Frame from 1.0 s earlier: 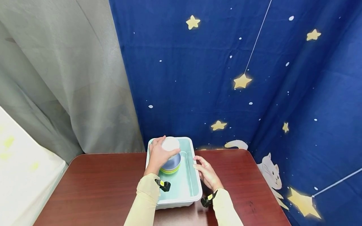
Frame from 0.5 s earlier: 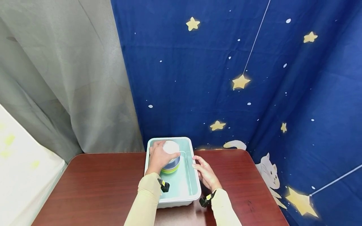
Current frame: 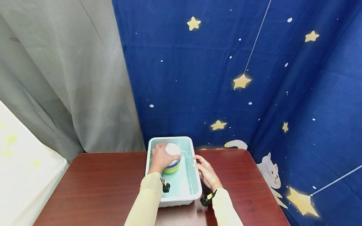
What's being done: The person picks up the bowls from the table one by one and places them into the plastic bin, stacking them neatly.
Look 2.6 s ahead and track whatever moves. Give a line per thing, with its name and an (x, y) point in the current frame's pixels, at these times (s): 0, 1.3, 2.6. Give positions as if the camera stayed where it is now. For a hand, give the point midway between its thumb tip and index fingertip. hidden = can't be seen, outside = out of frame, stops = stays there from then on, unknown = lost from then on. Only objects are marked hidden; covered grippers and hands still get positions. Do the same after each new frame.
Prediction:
small white bowl: (172, 151) (172, 155) (173, 159)
left hand: (170, 150) (171, 153) (174, 143)

